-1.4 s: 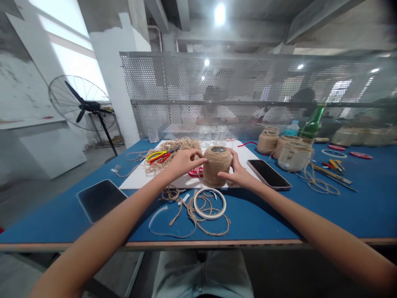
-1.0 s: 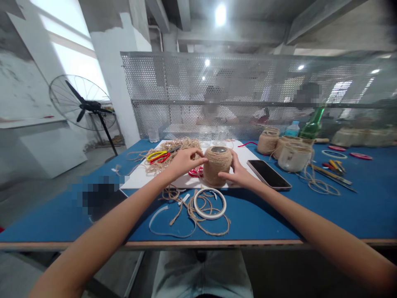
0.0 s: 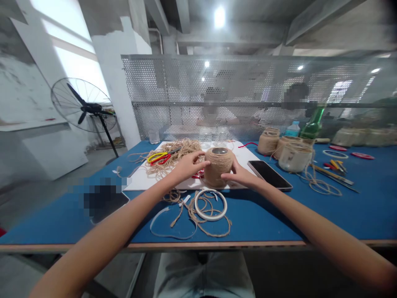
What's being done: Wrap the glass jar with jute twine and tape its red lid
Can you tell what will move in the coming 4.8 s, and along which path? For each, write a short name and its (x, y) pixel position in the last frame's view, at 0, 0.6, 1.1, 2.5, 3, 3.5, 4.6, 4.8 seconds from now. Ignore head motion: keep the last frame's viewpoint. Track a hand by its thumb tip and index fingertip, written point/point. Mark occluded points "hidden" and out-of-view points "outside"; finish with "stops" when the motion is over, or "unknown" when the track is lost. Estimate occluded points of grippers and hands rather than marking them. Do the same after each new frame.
left hand: (208, 163)/(208, 156) (208, 163)/(207, 156) (205, 165)/(201, 160) (205, 163)/(203, 161) (206, 161)/(205, 151) (207, 161)/(212, 150) (214, 165)/(214, 153) (214, 165)/(213, 153)
right hand: (221, 176)/(224, 148) (222, 177)/(226, 150) (222, 178)/(227, 149) (218, 179)/(224, 152) (219, 179)/(223, 152) (214, 167)/(225, 136) stops

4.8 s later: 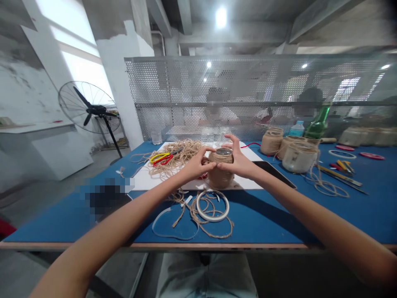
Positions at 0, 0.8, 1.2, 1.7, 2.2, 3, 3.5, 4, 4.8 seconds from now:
left hand: (215, 165)/(215, 154) (215, 165)/(215, 149) (213, 165)/(213, 149) (212, 159)/(213, 149) (218, 168)/(224, 154) (224, 169)/(230, 154) (220, 166)/(228, 151) (175, 160)/(172, 157) (171, 151)/(162, 152)
right hand: (218, 167)/(224, 137) (221, 167)/(228, 142) (232, 148)/(228, 139) (228, 148)/(218, 147) (231, 149)/(220, 146) (231, 148)/(219, 148) (233, 146)/(220, 145) (224, 165)/(221, 143) (220, 167)/(224, 140)

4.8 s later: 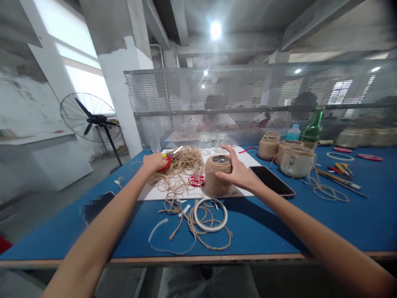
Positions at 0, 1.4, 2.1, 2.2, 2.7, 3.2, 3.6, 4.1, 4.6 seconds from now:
red and yellow scissors: (167, 159) (179, 210) (181, 211) (181, 212) (182, 212) (183, 214) (183, 214) (182, 213) (174, 176)
left hand: (170, 159)/(162, 160) (189, 207)/(185, 223) (193, 209)/(186, 221) (193, 208)/(186, 221) (195, 209)/(187, 221) (197, 209)/(189, 222) (196, 210)/(187, 222) (196, 210)/(187, 221) (173, 177)/(163, 181)

